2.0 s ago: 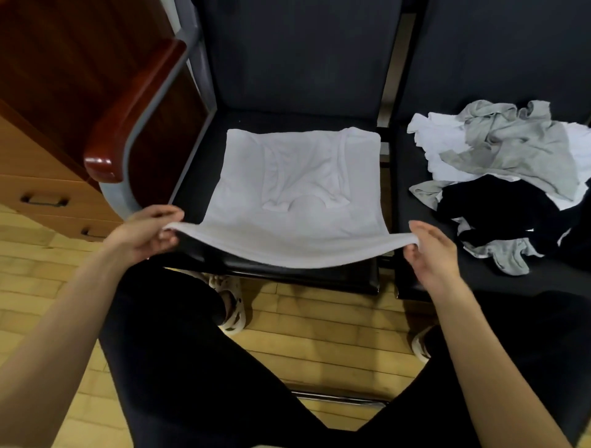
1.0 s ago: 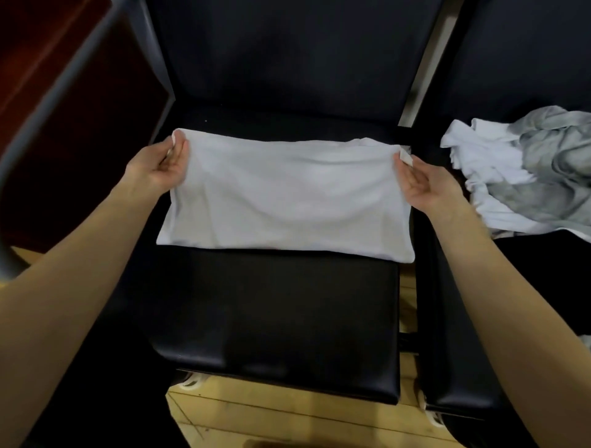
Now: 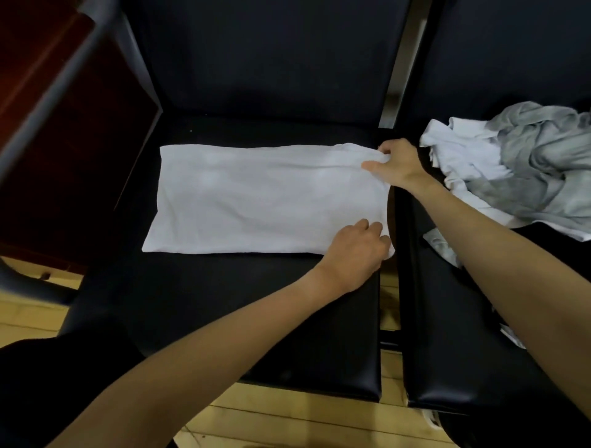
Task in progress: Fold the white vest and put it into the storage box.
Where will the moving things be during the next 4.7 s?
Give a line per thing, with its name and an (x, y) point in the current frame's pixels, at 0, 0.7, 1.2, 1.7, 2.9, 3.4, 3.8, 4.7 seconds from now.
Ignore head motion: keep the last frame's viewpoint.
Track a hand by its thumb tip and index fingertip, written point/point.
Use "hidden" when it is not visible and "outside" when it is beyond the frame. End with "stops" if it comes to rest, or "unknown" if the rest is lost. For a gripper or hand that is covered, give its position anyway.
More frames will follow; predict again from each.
white vest: (271, 199) (284, 312) (259, 290) (258, 263) (253, 318) (255, 282) (254, 325) (249, 312)
left hand: (365, 262)/(365, 257) (277, 415)/(277, 419) (215, 312)/(224, 311) (207, 281)/(201, 272) (177, 312)/(183, 299) (189, 276)/(177, 280) (189, 301)/(189, 301) (151, 299)/(164, 319)
right hand: (364, 165)/(378, 167) (408, 340)/(407, 317) (360, 286)/(357, 271) (316, 266)/(336, 228) (316, 257)/(318, 249) (299, 231)/(322, 240) (306, 283)/(325, 288) (333, 256)/(337, 272)

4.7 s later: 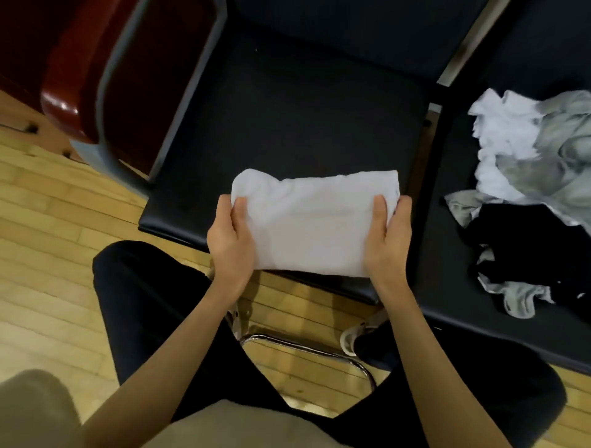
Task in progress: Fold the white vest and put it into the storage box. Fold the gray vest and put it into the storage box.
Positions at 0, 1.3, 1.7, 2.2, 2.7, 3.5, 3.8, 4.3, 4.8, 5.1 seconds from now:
white vest: (314, 224) hidden hidden hidden hidden outside outside outside outside hidden

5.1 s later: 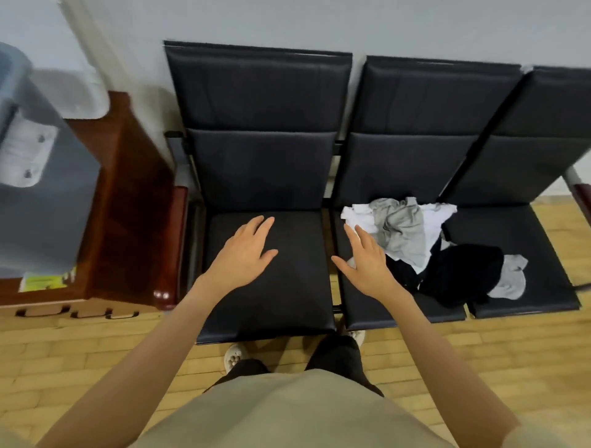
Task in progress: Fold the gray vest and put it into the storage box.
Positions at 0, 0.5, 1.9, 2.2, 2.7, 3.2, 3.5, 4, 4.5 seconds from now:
gray vest: (400, 229) (400, 229) (373, 244) (346, 272) (317, 303) (315, 310) (320, 303) (328, 297) (308, 287)
left hand: (276, 248)/(270, 213) (379, 236)/(371, 216) (349, 252)/(349, 249) (338, 279)/(340, 272) (306, 292)/(310, 296) (300, 309)/(299, 300) (291, 326)/(291, 315) (279, 306)/(275, 308) (232, 264)/(230, 262)
right hand: (334, 253)/(348, 222) (408, 259)/(412, 240) (380, 264)/(380, 264) (373, 276)/(372, 279) (345, 293)/(343, 296) (321, 310)/(316, 311) (324, 307)/(316, 307) (342, 297)/(332, 297) (344, 270)/(333, 270)

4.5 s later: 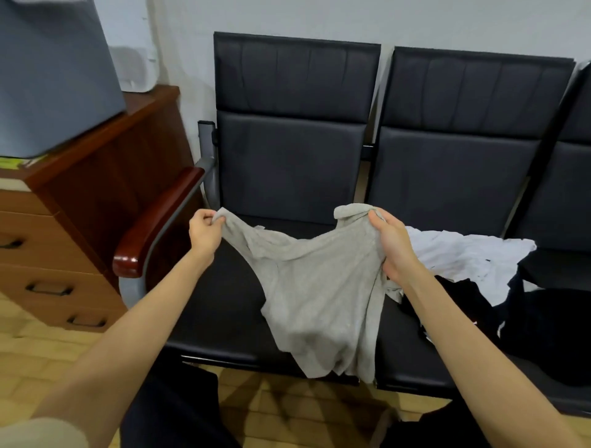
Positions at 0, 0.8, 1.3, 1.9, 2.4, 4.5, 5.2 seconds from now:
gray vest: (319, 286) (301, 324) (293, 318) (294, 314) (305, 321) (319, 243) (288, 281)
left hand: (221, 219)/(219, 216) (210, 292)/(210, 283) (204, 278)/(213, 268) (211, 238)/(221, 235) (224, 235)/(237, 232) outside (247, 184)/(248, 188)
right hand: (368, 215)/(352, 215) (287, 275)/(284, 274) (267, 265)/(271, 263) (315, 251)/(313, 250) (328, 283)/(314, 270) (390, 73)/(390, 60) (348, 192)/(345, 195)

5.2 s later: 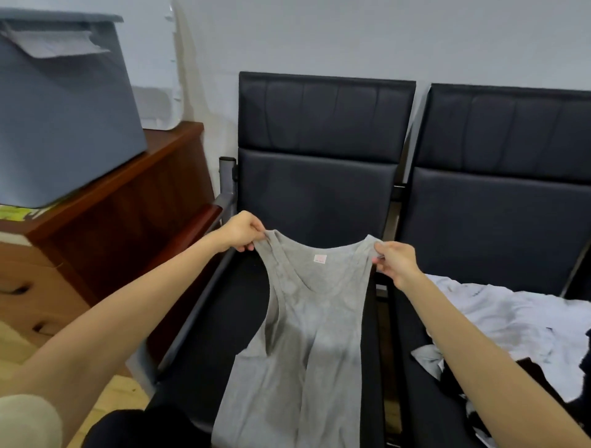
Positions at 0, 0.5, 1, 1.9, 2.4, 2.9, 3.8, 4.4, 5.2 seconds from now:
gray vest: (305, 351) (304, 321) (298, 345) (294, 359) (289, 361) (295, 358) (295, 359) (295, 356) (296, 367)
left hand: (263, 234)/(263, 238) (277, 208)/(282, 208) (284, 241)/(284, 236) (252, 294)/(249, 295) (248, 295)/(242, 297) (241, 284)/(240, 288) (234, 333)/(217, 327) (216, 407)/(208, 415) (189, 405)/(179, 408)
right hand: (377, 246)/(374, 249) (362, 230)/(362, 231) (346, 259)/(350, 259) (349, 323)/(353, 326) (354, 319)/(348, 316) (373, 303)/(371, 296) (377, 381)/(383, 378) (355, 447)/outside outside

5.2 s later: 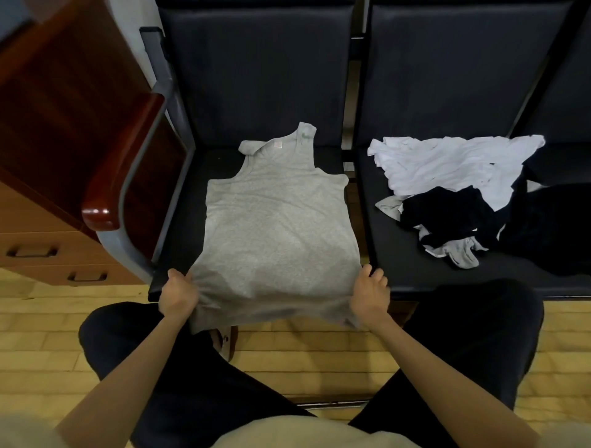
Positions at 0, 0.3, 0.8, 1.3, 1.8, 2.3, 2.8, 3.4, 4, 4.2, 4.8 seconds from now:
gray vest: (277, 236) (276, 232) (276, 229) (278, 233) (275, 234) (274, 230) (276, 222) (273, 186) (277, 228) (280, 241) (279, 239)
left hand: (188, 276)/(180, 282) (187, 271)/(182, 275) (211, 225)/(204, 232) (217, 191)/(207, 185) (202, 168)/(200, 166) (239, 154)/(237, 140) (251, 143)/(250, 145) (230, 70)/(230, 74) (231, 157)/(230, 160) (241, 211)/(241, 212) (238, 200)/(241, 199)
right hand: (358, 290)/(367, 270) (318, 264)/(319, 241) (312, 255)/(316, 243) (341, 185)/(348, 181) (342, 166)/(344, 162) (314, 138)/(317, 126) (310, 126)/(313, 125) (304, 71)/(307, 72) (309, 150)/(311, 150) (315, 202)/(316, 203) (305, 209)/(310, 213)

